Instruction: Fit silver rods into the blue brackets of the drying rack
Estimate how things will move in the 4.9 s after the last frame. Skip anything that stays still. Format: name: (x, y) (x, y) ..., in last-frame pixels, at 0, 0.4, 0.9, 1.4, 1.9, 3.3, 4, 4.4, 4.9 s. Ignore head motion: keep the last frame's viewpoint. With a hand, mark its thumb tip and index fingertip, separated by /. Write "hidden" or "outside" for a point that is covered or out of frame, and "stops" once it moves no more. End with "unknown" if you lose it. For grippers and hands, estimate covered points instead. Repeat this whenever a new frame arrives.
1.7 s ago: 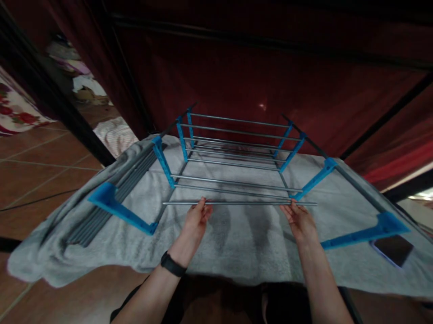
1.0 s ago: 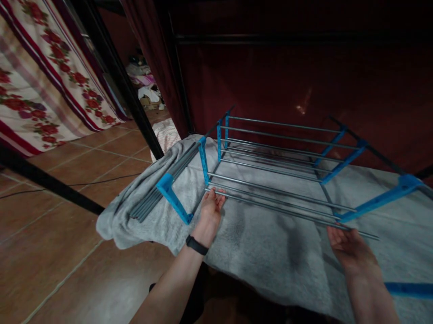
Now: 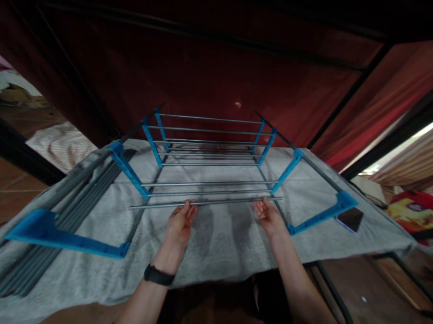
silver metal rod: (209, 202) (204, 203) (203, 202) (199, 204) (200, 205) (219, 203) (225, 204) (222, 203) (194, 206)
left hand: (189, 204)/(186, 205) (197, 204)/(195, 206) (199, 204)/(195, 208) (204, 204)/(201, 203) (213, 205)/(208, 205) (198, 201)/(192, 203) (148, 201)/(152, 200) (154, 199)/(153, 201) (199, 205)/(193, 205)
right hand: (262, 197)/(264, 200) (265, 196)/(267, 198) (267, 194)/(271, 197) (258, 197)/(263, 199) (243, 202)/(246, 202) (263, 203)/(263, 202) (274, 207)/(273, 202) (269, 204)/(271, 203) (248, 202)/(253, 204)

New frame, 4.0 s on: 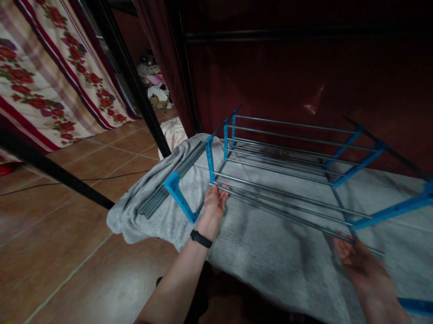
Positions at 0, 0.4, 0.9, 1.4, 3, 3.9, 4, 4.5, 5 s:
silver metal rod: (284, 214) (281, 212) (252, 203) (263, 205) (267, 202) (321, 161) (320, 163) (315, 191) (307, 202)
left hand: (216, 185)/(219, 185) (221, 185)/(220, 187) (257, 204)/(252, 202) (264, 206)/(260, 203) (296, 222)/(295, 220) (274, 213)/(275, 207) (274, 213)/(274, 208) (267, 213)/(263, 212) (260, 213)/(253, 214)
right hand: (352, 245)/(352, 237) (345, 238)/(349, 238) (316, 224)/(322, 228) (319, 223)/(322, 227) (328, 258)/(329, 260) (310, 227)/(306, 224) (312, 227)/(307, 224) (332, 217)/(327, 215) (347, 214)/(342, 210)

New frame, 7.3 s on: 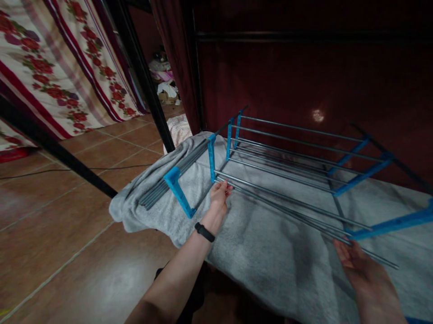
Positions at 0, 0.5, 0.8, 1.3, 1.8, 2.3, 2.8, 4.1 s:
silver metal rod: (291, 216) (292, 218) (291, 216) (289, 214) (286, 215) (272, 208) (263, 202) (262, 205)
left hand: (228, 180)/(226, 184) (221, 178)/(224, 182) (227, 179)/(226, 184) (237, 186)/(234, 191) (245, 192)/(239, 196) (261, 202)/(255, 205) (255, 199)/(251, 200) (263, 205)/(260, 203)
right hand: (353, 249)/(353, 240) (353, 250)/(354, 241) (349, 246)/(350, 239) (345, 241)/(347, 238) (344, 243)/(345, 243) (328, 230)/(330, 231) (318, 224)/(322, 227) (336, 235)/(346, 239)

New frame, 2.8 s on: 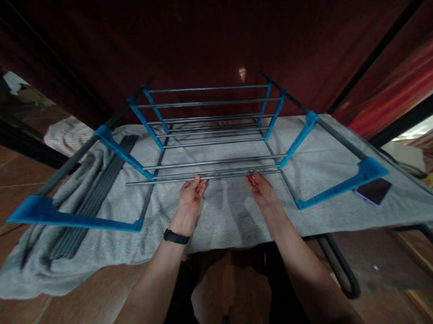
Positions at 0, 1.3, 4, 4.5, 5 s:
silver metal rod: (206, 177) (208, 180) (222, 178) (224, 178) (218, 179)
left hand: (200, 178)/(195, 181) (208, 179)/(205, 180) (164, 176)/(160, 176) unknown
right hand: (254, 172)/(257, 173) (269, 173)/(274, 173) unknown

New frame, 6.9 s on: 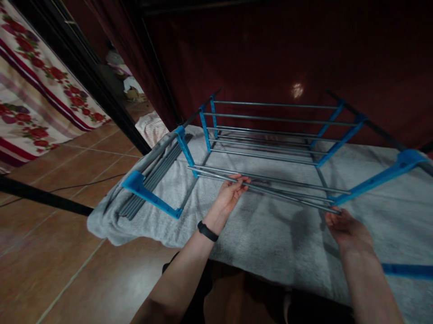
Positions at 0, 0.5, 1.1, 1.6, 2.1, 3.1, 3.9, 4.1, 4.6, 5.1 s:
silver metal rod: (258, 188) (253, 181) (240, 169) (232, 167) (224, 164) (222, 163) (219, 158) (220, 156) (220, 155) (217, 150)
left hand: (244, 181)/(241, 177) (248, 175)/(243, 167) (249, 172)/(246, 169) (246, 172)/(244, 171) (240, 168)/(240, 169) (235, 166)/(234, 167) (246, 172)/(241, 169) (250, 175)/(245, 171) (254, 178)/(250, 174) (262, 183)/(257, 179)
right hand: (339, 220)/(344, 211) (336, 218)/(337, 207) (311, 208)/(315, 207) (306, 208)/(310, 205) (298, 206)/(298, 205) (289, 209)/(290, 209) (284, 211)/(280, 208) (281, 211)/(279, 211) (281, 213)/(282, 214) (278, 212)/(276, 211)

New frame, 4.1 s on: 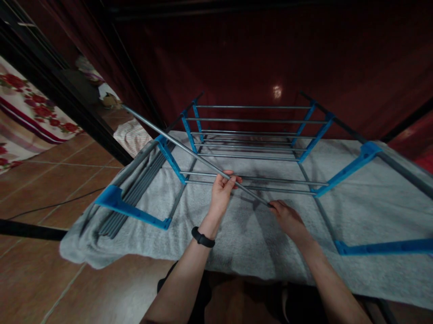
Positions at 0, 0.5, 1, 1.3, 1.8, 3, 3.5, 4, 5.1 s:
silver metal rod: (206, 161) (205, 160) (203, 155) (206, 151) (208, 137) (226, 129) (233, 126) (267, 116) (323, 161)
left hand: (236, 177)/(231, 174) (240, 180)/(236, 177) (248, 184)/(244, 181) (253, 188)/(248, 183) (258, 194)/(254, 187) (258, 198)/(257, 189) (256, 198)/(256, 189) (255, 203)/(258, 195) (228, 197)/(237, 195)
right hand: (270, 209)/(268, 209) (270, 211)/(271, 212) (267, 210)/(266, 209) (265, 211)/(266, 211) (264, 213)/(262, 211) (262, 214)/(256, 209) (266, 210)/(261, 206) (272, 204)/(268, 201) (295, 192)/(294, 189)

